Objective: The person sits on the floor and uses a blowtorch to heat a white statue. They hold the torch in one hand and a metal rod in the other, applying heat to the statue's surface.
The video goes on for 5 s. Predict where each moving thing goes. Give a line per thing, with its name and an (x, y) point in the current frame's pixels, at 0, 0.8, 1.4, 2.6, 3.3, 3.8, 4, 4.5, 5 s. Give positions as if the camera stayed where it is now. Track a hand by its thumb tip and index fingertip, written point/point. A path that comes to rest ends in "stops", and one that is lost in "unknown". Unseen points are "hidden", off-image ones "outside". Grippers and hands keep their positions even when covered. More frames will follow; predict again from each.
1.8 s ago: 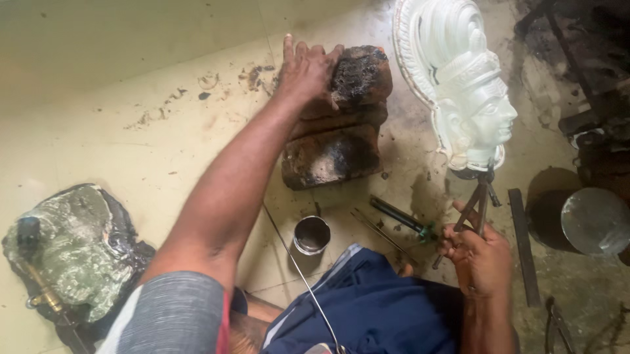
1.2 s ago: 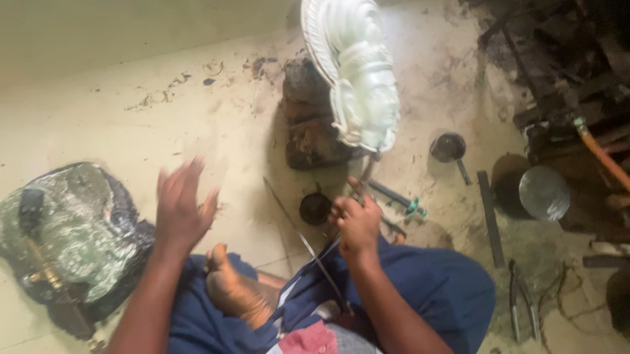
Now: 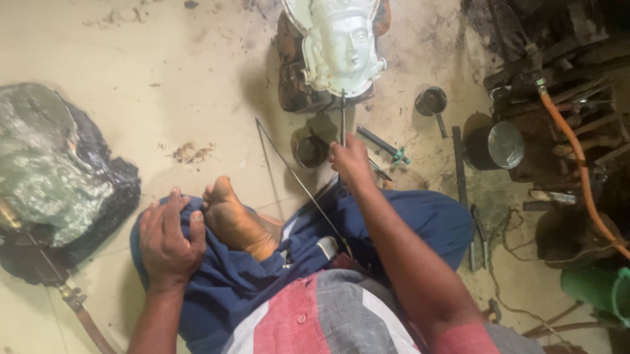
white statue head: (343, 41) (330, 63) (334, 56) (330, 72) stops
long iron tongs: (344, 125) (343, 132) (340, 132) hidden (414, 150) stops
brass gas blowtorch: (14, 224) (14, 224) (14, 224) hidden (22, 268) (11, 217) (22, 207) (184, 186) (194, 184)
steel tweezers: (379, 170) (379, 170) (379, 170) hidden (351, 150) (369, 154) (358, 160) (313, 162) (315, 166)
left hand: (195, 210)/(177, 188) (182, 206)/(172, 194) (179, 210)/(173, 196) (142, 216)/(111, 203) (67, 281)/(47, 281) (53, 264)/(44, 267) (58, 267)/(51, 257) (193, 244)/(205, 232) (198, 244)/(210, 230)
right hand: (333, 143)/(331, 144) (337, 150)/(330, 150) (331, 150)/(327, 149) (402, 165)/(402, 164) (366, 165)/(369, 157) (376, 168)/(379, 160) (368, 168)/(365, 159) (327, 165)/(323, 165) (327, 165)/(320, 163)

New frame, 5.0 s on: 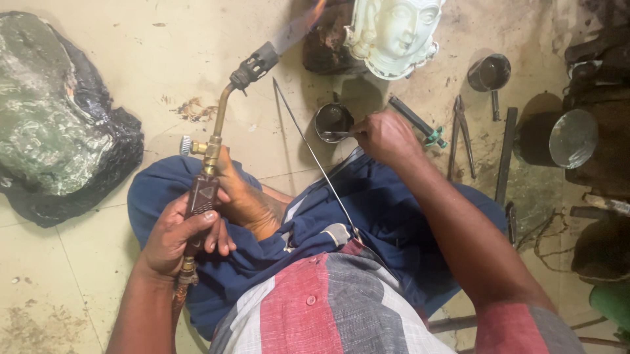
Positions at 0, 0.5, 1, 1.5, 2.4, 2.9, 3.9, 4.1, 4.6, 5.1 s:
steel tweezers: (345, 133) (344, 125) (341, 127) (356, 125) (337, 126) (338, 128) (398, 85) (400, 83) stops
right hand: (359, 135)/(351, 131) (357, 128)/(349, 125) (356, 133)/(348, 130) (367, 126)/(363, 126) (350, 133)/(352, 135) (355, 130)/(351, 129) (422, 94)/(418, 92) (426, 92)/(422, 93) (420, 92)/(418, 89) (421, 91)/(417, 85)

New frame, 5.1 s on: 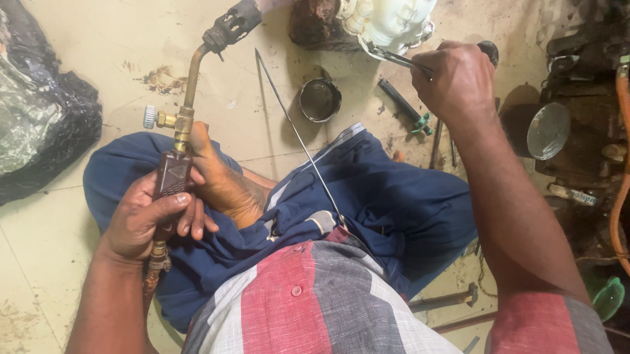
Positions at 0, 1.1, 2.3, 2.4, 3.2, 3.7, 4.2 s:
steel tweezers: (402, 60) (400, 58) (409, 58) (410, 58) (413, 58) (415, 55) (417, 52)
right hand: (416, 70)/(413, 63) (417, 66)/(414, 56) (438, 60)/(428, 64) (436, 60)/(428, 63) (439, 60)/(432, 62) (456, 47)/(434, 54) (455, 48)/(438, 54)

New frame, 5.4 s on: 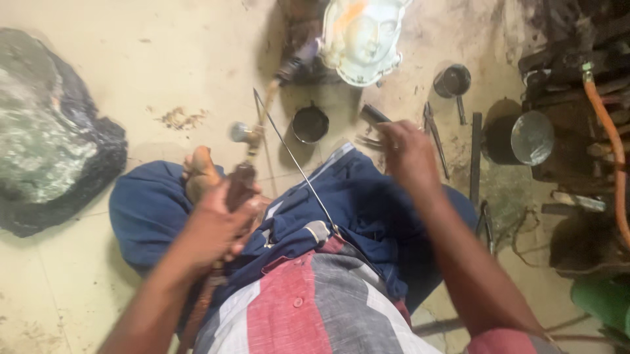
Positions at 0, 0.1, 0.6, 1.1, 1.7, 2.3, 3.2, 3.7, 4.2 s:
brass gas blowtorch: (255, 140) (278, 135) (305, 145) (306, 148) (305, 143) (304, 146) (289, 156) (285, 149) (253, 144)
steel tweezers: (374, 144) (377, 144) (390, 149) (390, 149) (390, 149) (390, 149) (370, 133) (388, 128) (395, 79)
left hand: (257, 200)/(255, 192) (278, 200)/(275, 191) (284, 212)/(278, 193) (284, 217)/(278, 197) (290, 210)/(280, 196) (290, 209)/(278, 199) (282, 210)/(275, 198) (279, 207)/(274, 197) (267, 196)/(257, 196)
right hand: (379, 135)/(376, 126) (345, 144)/(339, 124) (295, 144)/(300, 143) (299, 151)/(301, 122) (281, 164)/(299, 147) (284, 164)/(292, 139) (395, 136)/(386, 129) (395, 146)/(395, 138) (402, 86)/(400, 79)

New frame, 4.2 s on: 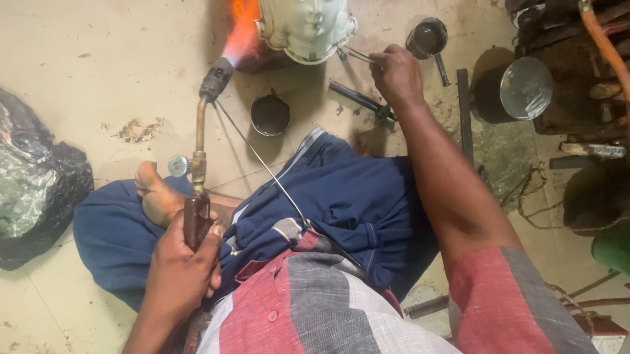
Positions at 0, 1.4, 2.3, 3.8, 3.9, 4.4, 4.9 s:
brass gas blowtorch: (199, 169) (178, 165) (168, 170) (271, 156) stops
steel tweezers: (361, 56) (300, 64) (282, 61) (397, 138) stops
left hand: (222, 223)/(216, 223) (204, 225)/(200, 220) (193, 230)/(192, 220) (264, 225)/(252, 208) (265, 222)/(252, 204) stops
right hand: (371, 63)/(368, 55) (322, 81)/(315, 72) (303, 81)/(295, 64) (250, 175)/(254, 142) (247, 174)/(251, 140) (245, 172)/(250, 132) (243, 173)/(249, 130)

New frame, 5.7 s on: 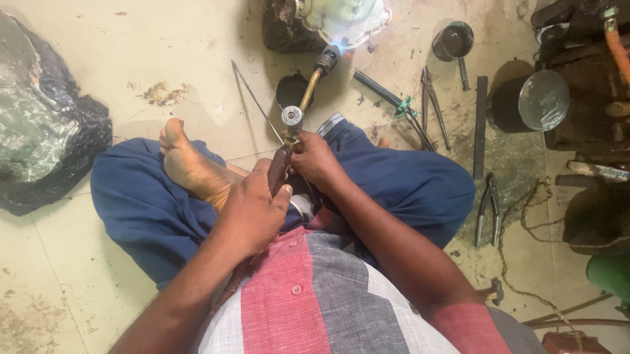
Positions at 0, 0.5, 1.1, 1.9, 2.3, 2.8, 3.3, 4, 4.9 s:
long thin metal rod: (273, 125) (410, 181) (329, 89) (280, 33) (429, 68) (411, 98) (451, 131) (419, 71) (404, 68)
black and green gas lighter: (385, 93) (385, 93) (385, 93) (385, 93) (385, 93) (396, 87) (425, 104) stops
left hand: (287, 187)/(276, 170) (284, 192)/(275, 175) (293, 189)/(281, 174) (291, 189)/(280, 171) (287, 189)/(275, 177) (284, 191)/(274, 181) (289, 192)/(278, 181) (282, 195)/(274, 189) (285, 193)/(277, 188)
right hand: (283, 153)/(281, 135) (411, 202)/(414, 175) (285, 136)/(302, 102) (285, 131)/(295, 97) (454, 132)/(455, 115) (461, 141)/(451, 128) (494, 175)/(486, 157) (484, 109)/(475, 102) (478, 102)/(467, 96)

